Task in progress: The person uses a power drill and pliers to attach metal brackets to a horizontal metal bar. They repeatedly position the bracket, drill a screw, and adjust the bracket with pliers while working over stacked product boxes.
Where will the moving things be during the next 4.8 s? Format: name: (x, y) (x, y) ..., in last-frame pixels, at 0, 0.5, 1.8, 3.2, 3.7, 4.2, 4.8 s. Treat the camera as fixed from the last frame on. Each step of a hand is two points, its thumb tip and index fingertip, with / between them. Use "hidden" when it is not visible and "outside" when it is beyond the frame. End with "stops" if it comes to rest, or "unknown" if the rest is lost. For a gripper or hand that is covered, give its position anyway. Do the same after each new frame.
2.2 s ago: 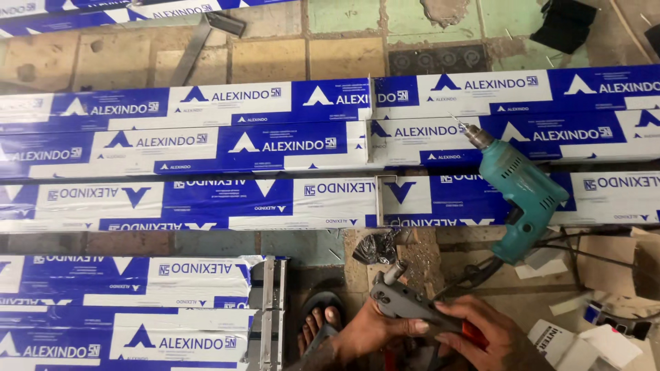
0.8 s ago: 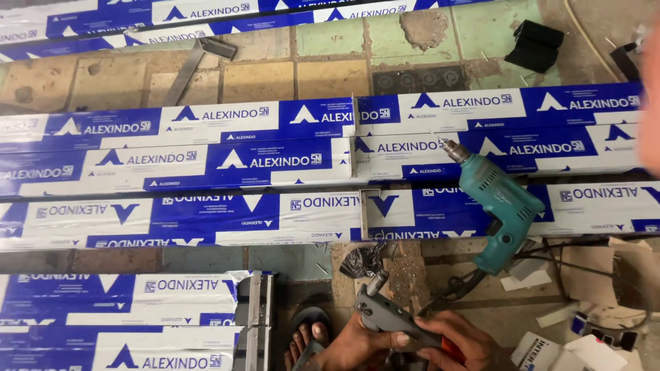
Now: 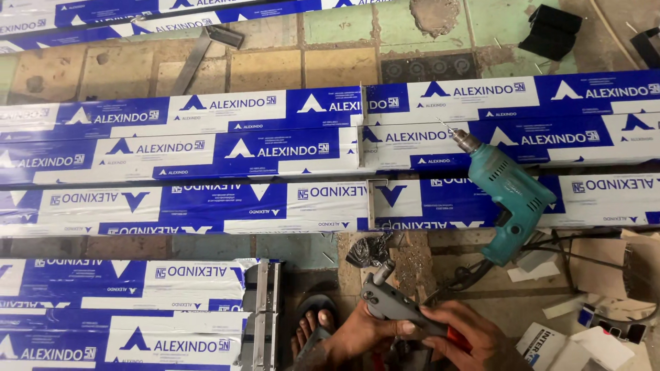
hand rivet gun with orange handles: (410, 312) (410, 316) (405, 311) hidden hidden (393, 309) (409, 313)
right hand: (430, 345)/(423, 309) (430, 346)/(422, 311) (422, 338)/(419, 310) (620, 268)/(614, 258) (623, 253)/(623, 258) outside (514, 218)/(511, 220)

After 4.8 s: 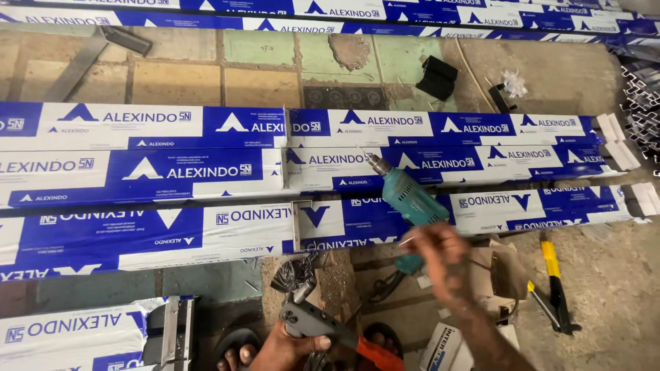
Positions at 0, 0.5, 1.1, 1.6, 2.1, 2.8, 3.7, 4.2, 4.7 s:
hand rivet gun with orange handles: (335, 332) (338, 333) (342, 337) (325, 289) (356, 283) (348, 276) (339, 266) (348, 270) (340, 267)
small silver blind rivet: (405, 241) (326, 279) (317, 286) hidden hidden hidden hidden hidden hidden
left hand: (331, 342)/(330, 310) (336, 343)/(330, 326) (339, 347)/(325, 298) (323, 293)/(333, 291) (304, 271)/(289, 204) (299, 259)/(300, 205) (299, 259)/(300, 218) (302, 258)/(288, 240) (303, 256)/(293, 239)
right hand: (418, 235)/(416, 236) (331, 266)/(335, 267) (325, 284)/(328, 280) (313, 351)/(334, 273) (355, 290)/(334, 269) (342, 282)/(336, 273) (329, 269)/(346, 278) (329, 282)/(361, 283) (353, 270)/(328, 264)

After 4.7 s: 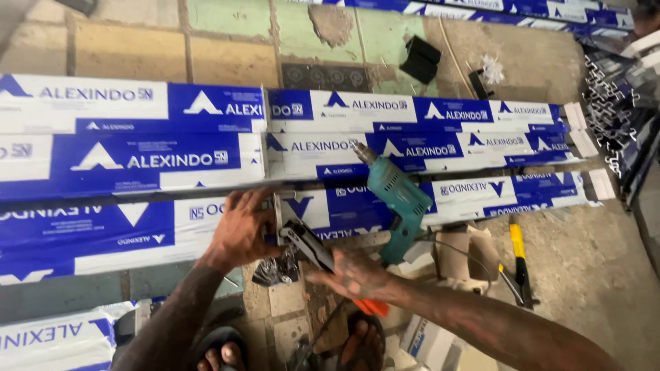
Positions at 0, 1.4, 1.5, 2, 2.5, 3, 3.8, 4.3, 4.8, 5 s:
hand rivet gun with orange handles: (325, 262) (409, 265) (396, 286) (383, 296) (361, 317) (355, 317) (403, 339) stops
small white metal angle bracket: (418, 250) (418, 250) (418, 250) (418, 250) (418, 250) (418, 250) (418, 250) (420, 253) (412, 268) (351, 235)
left hand: (285, 249)/(273, 230) (283, 254)/(267, 238) (284, 252)/(270, 236) (297, 268)/(278, 244) (359, 355)/(345, 292) (337, 352)/(342, 330) (289, 256)/(276, 219) (288, 255)/(274, 229) stops
right hand: (339, 265)/(312, 259) (395, 295)/(390, 278) (407, 320)/(412, 318) (412, 345)/(398, 336) (332, 304)/(328, 301) (336, 321)/(316, 300) (415, 310)/(431, 297) (415, 261)/(426, 249) (413, 269)/(413, 260) (355, 236)/(358, 222)

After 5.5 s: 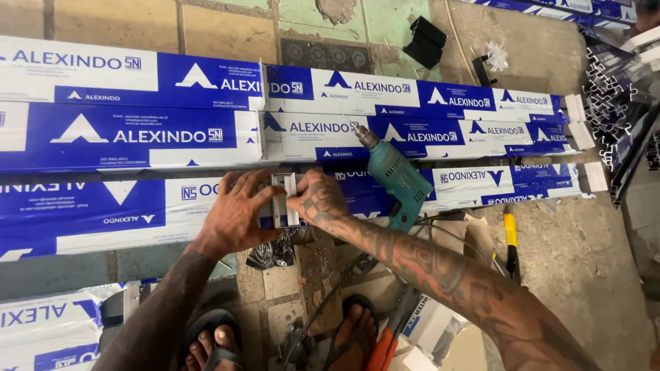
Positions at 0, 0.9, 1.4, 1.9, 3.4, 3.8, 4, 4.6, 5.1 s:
teal power drill: (399, 177) (399, 177) (399, 177) (402, 178) (332, 170) (332, 171) (330, 172) (324, 173) (323, 167)
left hand: (279, 237)/(277, 197) (287, 236)/(292, 199) (285, 237)/(292, 205) stops
right hand: (290, 192)/(301, 181) (298, 234)/(287, 167) (394, 184)/(433, 160) (398, 185)/(419, 193) (334, 209)/(343, 151) (330, 208)/(340, 153) (331, 209)/(339, 153) (350, 179)/(349, 204) (324, 211)/(331, 146)

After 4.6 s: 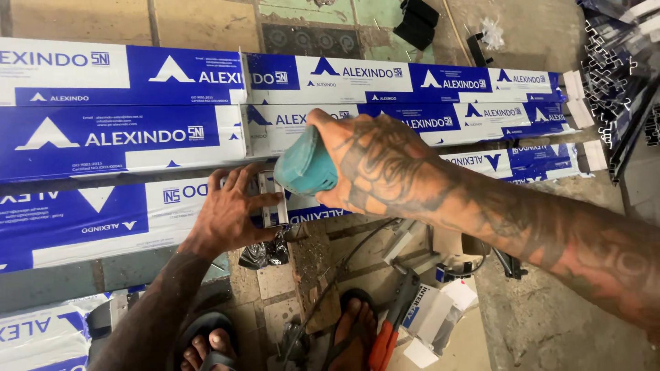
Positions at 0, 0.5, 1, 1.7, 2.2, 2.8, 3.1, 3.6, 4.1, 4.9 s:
teal power drill: (307, 165) (305, 159) (307, 165) (305, 165) (304, 165) (308, 165) (305, 167) (312, 160) (407, 172) (385, 172)
right hand: (335, 171)/(336, 197) (308, 206)/(311, 136) (309, 205)/(308, 143) (310, 204)/(303, 144) (311, 204)/(305, 145) (313, 204)/(306, 142) (313, 204)/(303, 144) (322, 201)/(310, 138) (417, 165)/(410, 169) (405, 224)/(428, 221)

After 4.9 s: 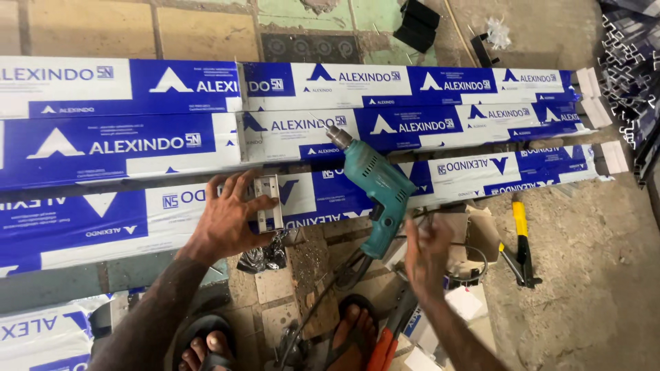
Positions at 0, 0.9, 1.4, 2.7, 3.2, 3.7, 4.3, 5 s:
hand rivet gun with orange handles: (394, 325) (420, 312) (323, 286) (255, 302) (236, 301) (231, 296) (297, 267) (306, 232)
small silver blind rivet: hidden hidden hidden (405, 207) (293, 234) (277, 239) hidden hidden
left hand: (269, 240)/(273, 208) (327, 314)/(327, 283) (341, 282)/(324, 281) (257, 298)/(271, 271) (253, 283)/(265, 264) (247, 283)/(257, 261) (308, 279)/(304, 242) (264, 244)/(265, 198)
right hand: (400, 231)/(426, 227) (431, 295)/(431, 279) (353, 284)/(344, 259) (411, 215)/(405, 199) (293, 240)/(284, 229) (289, 245)/(270, 228) (285, 340)/(289, 333) (313, 266)/(303, 204)

